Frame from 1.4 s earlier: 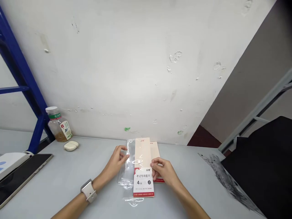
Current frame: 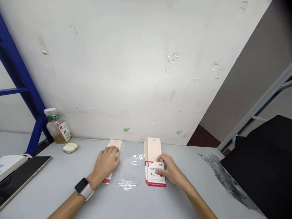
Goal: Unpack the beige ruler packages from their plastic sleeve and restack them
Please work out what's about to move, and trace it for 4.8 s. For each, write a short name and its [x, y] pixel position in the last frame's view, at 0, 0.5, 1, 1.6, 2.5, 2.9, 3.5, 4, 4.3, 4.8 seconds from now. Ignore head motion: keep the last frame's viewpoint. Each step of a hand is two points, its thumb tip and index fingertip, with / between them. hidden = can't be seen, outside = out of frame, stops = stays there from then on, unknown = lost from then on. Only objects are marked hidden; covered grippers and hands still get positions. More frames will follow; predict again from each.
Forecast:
beige ruler package with red label: [112, 157] [106, 159] [106, 159] [106, 159] [106, 159] [106, 159] hidden hidden hidden hidden
beige ruler package with red label: [156, 161] [152, 168] [151, 174] [141, 175] [135, 170] [115, 160] [111, 157] [106, 159] stops
beige ruler package with red label: [146, 161] [146, 161] [146, 161] [146, 161] [146, 161] [153, 161] [156, 160] [149, 173] [147, 173] [145, 172]
clear plastic sleeve: [112, 159] [106, 160] [106, 160] [106, 160] [106, 160] hidden hidden hidden hidden hidden
clear plastic sleeve: [131, 165] [130, 168] [129, 176] [131, 180] [135, 172] [116, 161] [110, 159] [106, 161] stops
clear plastic sleeve: hidden hidden hidden hidden hidden [130, 168] [130, 168] [129, 170] [126, 175] [127, 178]
left hand: [116, 156]/[119, 153] [132, 164]/[135, 159] [132, 161]/[133, 164] [136, 167]/[136, 171] [131, 156]/[129, 158] [114, 145]/[113, 147] [115, 153]/[114, 149] [132, 165]/[136, 159] [132, 162]/[133, 167] [135, 165]/[138, 167]
right hand: [158, 171]/[158, 165] [155, 164]/[156, 154] [153, 169]/[154, 166] [146, 174]/[146, 163] [141, 171]/[143, 159] [153, 170]/[152, 160] [159, 166]/[160, 162] [152, 168]/[153, 158] [151, 170]/[150, 160] [149, 171]/[149, 161]

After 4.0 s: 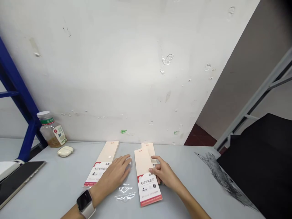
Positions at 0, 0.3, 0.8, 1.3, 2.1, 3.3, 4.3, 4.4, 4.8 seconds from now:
beige ruler package with red label: [146, 175] [144, 175] [142, 174] [135, 177] [134, 165] hidden [101, 163] stops
beige ruler package with teal label: [150, 151] [150, 151] [150, 151] [150, 151] [150, 151] [152, 168] [144, 179] [144, 178] [135, 181]
clear plastic sleeve: [126, 173] [124, 178] [124, 182] [127, 181] [134, 167] hidden [100, 167] stops
clear plastic sleeve: hidden hidden hidden hidden hidden [126, 168] [126, 182] [126, 184] [126, 185]
left hand: [130, 168]/[133, 161] [129, 165]/[130, 169] [133, 168]/[135, 169] [132, 168]/[134, 170] [127, 159]/[129, 157] unknown
right hand: [149, 169]/[150, 159] [148, 172]/[148, 162] [147, 172]/[147, 163] [140, 176]/[142, 166] [139, 171]/[140, 161] [156, 171]/[156, 166] [147, 169]/[147, 161] [146, 168]/[147, 161] [141, 171]/[142, 163]

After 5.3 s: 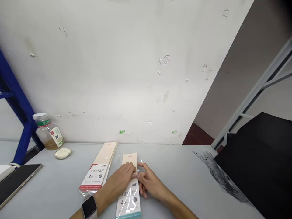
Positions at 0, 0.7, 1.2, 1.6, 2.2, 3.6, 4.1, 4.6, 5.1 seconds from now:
beige ruler package with teal label: [129, 185] [118, 164] [94, 163] [85, 167] [97, 165] [133, 165] stops
clear plastic sleeve: [128, 186] [120, 165] [94, 166] [84, 169] [97, 168] [133, 168] [132, 168] [134, 166] [134, 166]
left hand: [136, 174]/[136, 179] [116, 149]/[114, 147] [99, 148]/[98, 147] [94, 154]/[93, 151] [98, 160]/[101, 153] [126, 175]/[129, 160] [127, 175]/[130, 163] [127, 174]/[130, 163] [121, 169]/[122, 155]
right hand: [135, 174]/[136, 165] [142, 169]/[144, 154] [145, 167]/[145, 156] [144, 169]/[143, 161] [120, 163]/[121, 155] [144, 160]/[144, 153] [145, 159]/[144, 150] [142, 161]/[143, 151] [143, 166]/[143, 152]

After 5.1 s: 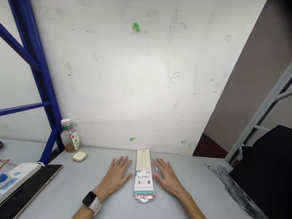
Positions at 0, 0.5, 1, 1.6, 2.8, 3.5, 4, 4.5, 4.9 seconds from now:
right hand: [154, 173]/[154, 159] [155, 175]/[154, 161] [157, 178]/[155, 162] [156, 179]/[155, 162] unknown

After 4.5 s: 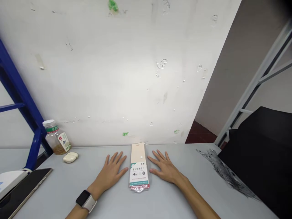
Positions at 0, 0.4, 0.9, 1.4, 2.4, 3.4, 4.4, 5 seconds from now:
beige ruler package with teal label: [139, 163] [139, 163] [139, 163] [139, 163] [139, 164] [156, 160] [157, 153] [157, 153]
clear plastic sleeve: [140, 165] [140, 165] [140, 165] [140, 165] [141, 166] [119, 165] hidden hidden
left hand: [127, 169]/[127, 156] [127, 169]/[127, 156] [127, 168]/[127, 156] [127, 169]/[127, 156] [134, 172]/[135, 161] [116, 157]/[119, 153] [131, 169]/[134, 165] [132, 164]/[133, 160]
right hand: [150, 170]/[148, 156] [150, 170]/[148, 156] [150, 170]/[148, 156] [150, 170]/[148, 156] [146, 167]/[146, 166] [159, 156]/[165, 162] [147, 164]/[148, 169] [146, 164]/[148, 169]

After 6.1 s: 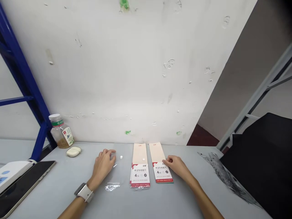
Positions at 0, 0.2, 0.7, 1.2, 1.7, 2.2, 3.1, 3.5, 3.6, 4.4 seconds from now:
beige ruler package with red label: [140, 164] [140, 164] [140, 164] [141, 164] [143, 163] [147, 161] [161, 163] [161, 163] [161, 163] [160, 159]
beige ruler package with red label: [160, 162] [159, 162] [159, 155] [159, 155] [159, 155] [159, 155] [159, 155] [159, 155] [159, 155] hidden
clear plastic sleeve: [140, 166] [140, 166] [140, 166] [141, 166] [143, 165] [138, 164] [118, 165] [119, 165] [121, 162] [121, 162]
clear plastic sleeve: [115, 167] [115, 166] [115, 158] [115, 158] [115, 158] [115, 158] hidden hidden hidden hidden
left hand: [113, 156]/[115, 153] [114, 156]/[115, 153] [136, 174]/[139, 168] [134, 163]/[135, 158] [135, 162]/[136, 154] [134, 162]/[135, 155] [113, 158]/[113, 155] [117, 157]/[116, 154] [118, 157]/[117, 154] [134, 174]/[136, 169]
right hand: [164, 161]/[172, 166] [165, 161]/[170, 164] [150, 166]/[148, 169] [149, 165]/[148, 168] [148, 163]/[151, 167] [151, 158]/[155, 166] [168, 160]/[173, 165] [168, 159]/[172, 166] [166, 160]/[171, 167] [146, 169]/[143, 172]

